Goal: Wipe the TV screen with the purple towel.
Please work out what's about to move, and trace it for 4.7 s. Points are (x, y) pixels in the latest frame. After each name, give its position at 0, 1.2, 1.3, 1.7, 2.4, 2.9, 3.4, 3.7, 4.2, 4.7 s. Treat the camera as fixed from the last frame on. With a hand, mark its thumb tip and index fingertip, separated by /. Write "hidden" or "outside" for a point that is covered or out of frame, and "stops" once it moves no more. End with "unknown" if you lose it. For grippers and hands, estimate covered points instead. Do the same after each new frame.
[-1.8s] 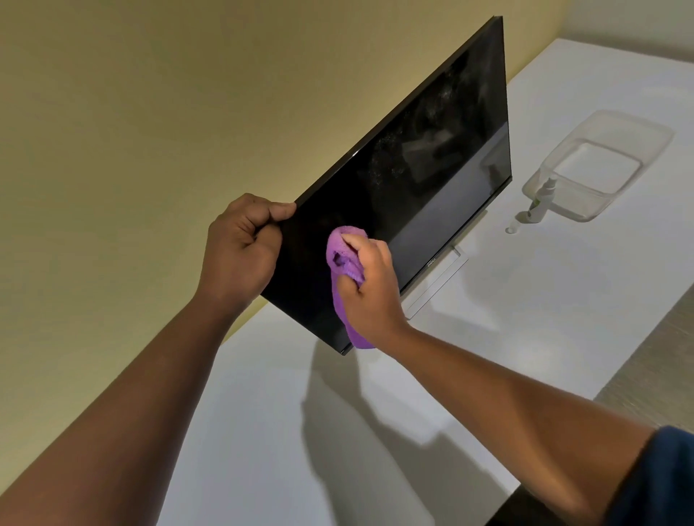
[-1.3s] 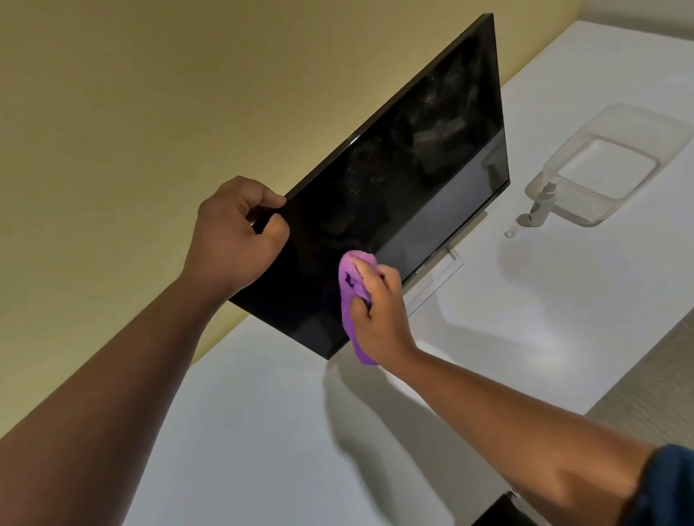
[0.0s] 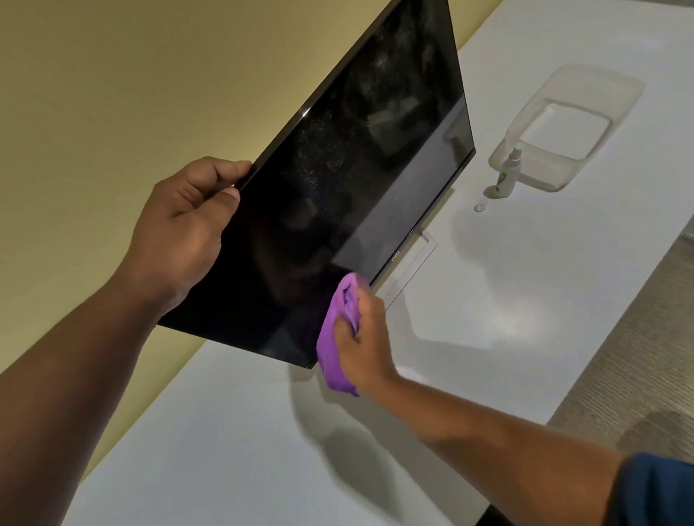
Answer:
purple towel: (334, 331) (368, 300) (382, 278) (377, 292) (356, 314) (333, 345) (307, 385) (345, 329) (354, 298) (372, 270)
right hand: (338, 314)/(348, 285) (381, 265)/(387, 252) (394, 245)/(402, 233) (395, 254)/(403, 242) (369, 297)/(372, 279) (337, 342)/(337, 328) (317, 356)/(320, 343) (358, 299)/(370, 287) (373, 266)/(384, 251) (386, 244)/(392, 223)

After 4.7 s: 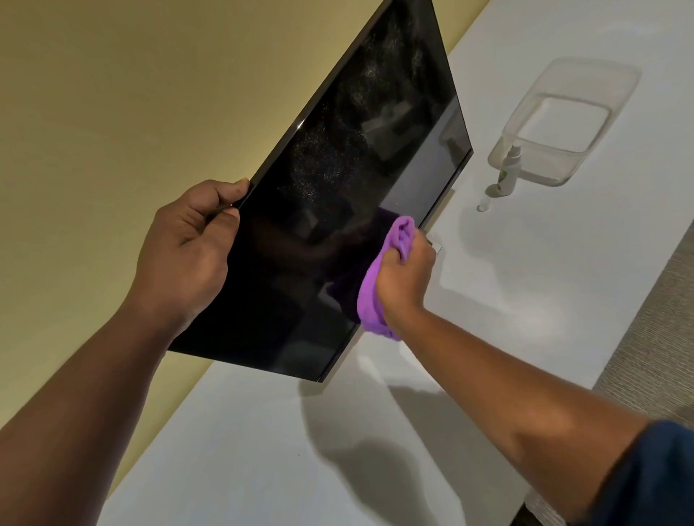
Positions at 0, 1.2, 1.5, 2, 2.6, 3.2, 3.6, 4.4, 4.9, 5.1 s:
purple towel: (376, 277) (399, 279) (349, 282) (342, 287) (364, 279) (338, 260) (340, 244) (346, 249) (313, 211) (314, 257)
left hand: (229, 209)/(249, 185) (235, 197)/(254, 182) (243, 185)/(259, 177) (244, 184)/(256, 173) stops
right hand: (389, 250)/(394, 228) (407, 240)/(411, 223) (352, 279)/(359, 245) (354, 277)/(354, 249) (366, 255)/(368, 229) (336, 263)/(340, 229) (337, 247)/(340, 208) (340, 243)/(347, 207) (308, 228)/(312, 178) (318, 271)/(310, 231)

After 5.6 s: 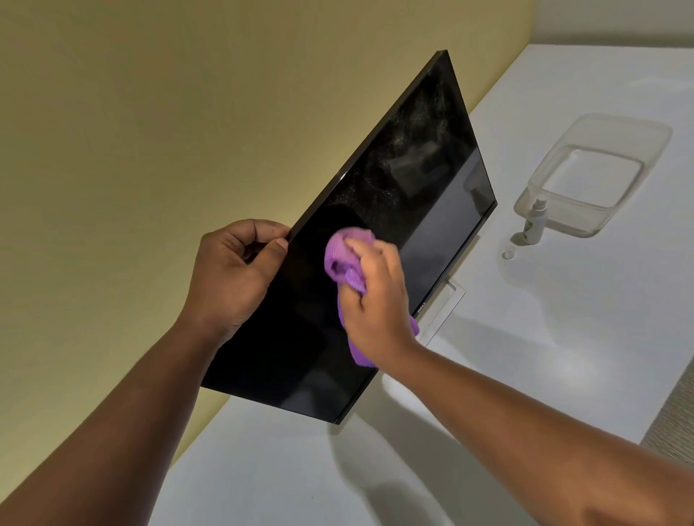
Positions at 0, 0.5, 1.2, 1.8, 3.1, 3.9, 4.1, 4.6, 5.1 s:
purple towel: (349, 273) (320, 239) (351, 283) (337, 244) (359, 210) (394, 282) (364, 287) (382, 317) (409, 326)
left hand: (280, 242)/(290, 233) (272, 254)/(297, 235) (273, 256)/(296, 239) (295, 220)/(305, 218) (313, 217)/(336, 194) (309, 215)/(333, 182) stops
right hand: (344, 275)/(344, 233) (326, 253)/(322, 204) (326, 221)/(311, 193) (328, 231)/(310, 189) (360, 217)/(362, 165) (398, 274)/(412, 238) (364, 298)/(364, 260) (392, 315)/(385, 291) (423, 296)/(433, 273)

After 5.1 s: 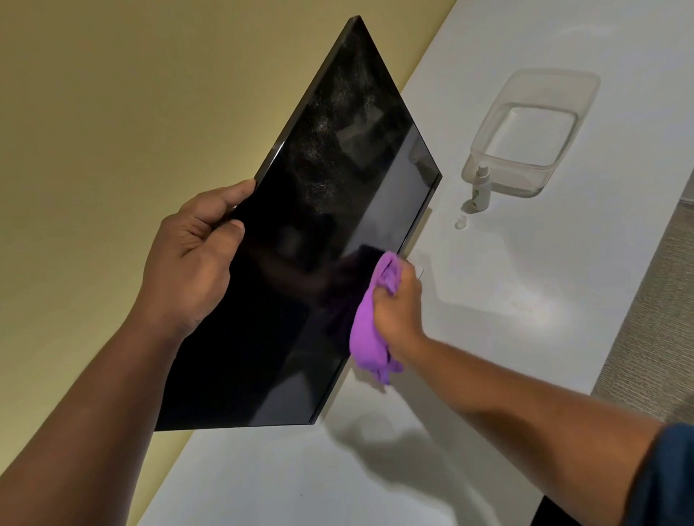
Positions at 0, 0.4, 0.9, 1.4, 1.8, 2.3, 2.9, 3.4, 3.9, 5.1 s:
purple towel: (369, 316) (376, 304) (391, 288) (391, 273) (385, 293) (394, 265) (396, 263) (401, 255) (408, 243) (419, 222)
left hand: (234, 224)/(251, 185) (236, 224)/(253, 183) (239, 225)/(256, 187) (238, 224)/(255, 186) (244, 190)/(262, 162) (249, 174)/(267, 153) (256, 169)/(271, 151) stops
right hand: (379, 283)/(385, 257) (386, 269)/(391, 249) (399, 246)/(398, 236) (403, 238)/(406, 227) (392, 261)/(395, 240) (399, 238)/(406, 216) (411, 220)/(413, 207) (419, 213)/(412, 210) (430, 200)/(421, 197) (432, 182)/(432, 178)

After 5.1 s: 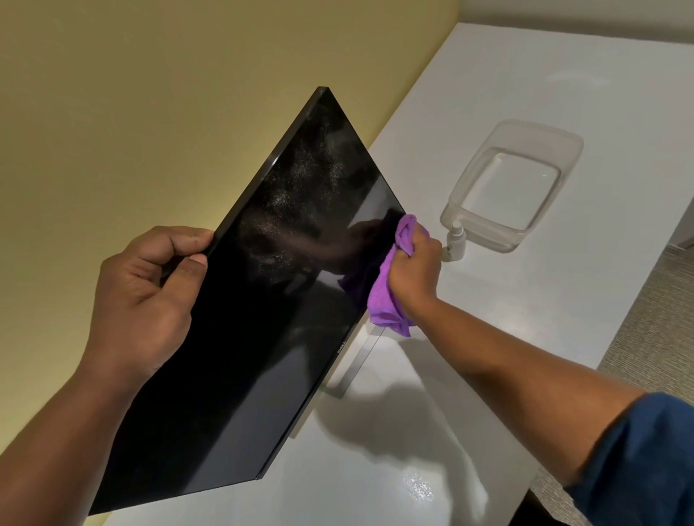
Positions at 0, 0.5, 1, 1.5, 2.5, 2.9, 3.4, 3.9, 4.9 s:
purple towel: (387, 277) (392, 271) (390, 273) (390, 270) (390, 270) (393, 268) (386, 275) (373, 303) (310, 399)
right hand: (403, 238)/(404, 232) (408, 239)/(409, 226) (406, 239)/(400, 237) (403, 240)/(402, 228) (410, 235)/(400, 233) (406, 237)/(404, 225) (398, 248)/(398, 237) (380, 270)/(395, 252) (315, 374)/(338, 338)

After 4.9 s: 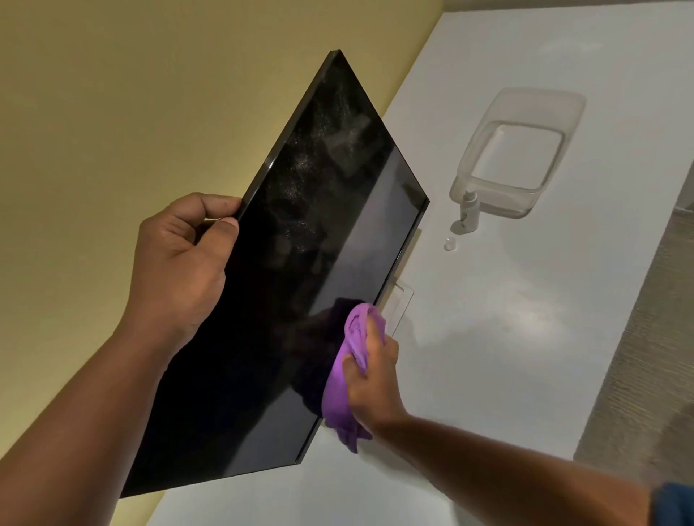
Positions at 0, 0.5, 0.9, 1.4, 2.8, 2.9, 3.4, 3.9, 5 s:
purple towel: (343, 377) (349, 327) (359, 273) (377, 268) (394, 225) (382, 223) (408, 238) (354, 347) (324, 288)
right hand: (345, 352)/(364, 314) (357, 298)/(371, 265) (366, 264)/(373, 229) (385, 245)/(388, 207) (407, 202)/(408, 176) (390, 209)/(390, 177) (412, 208)/(414, 185) (360, 304)/(369, 274) (322, 297)/(324, 253)

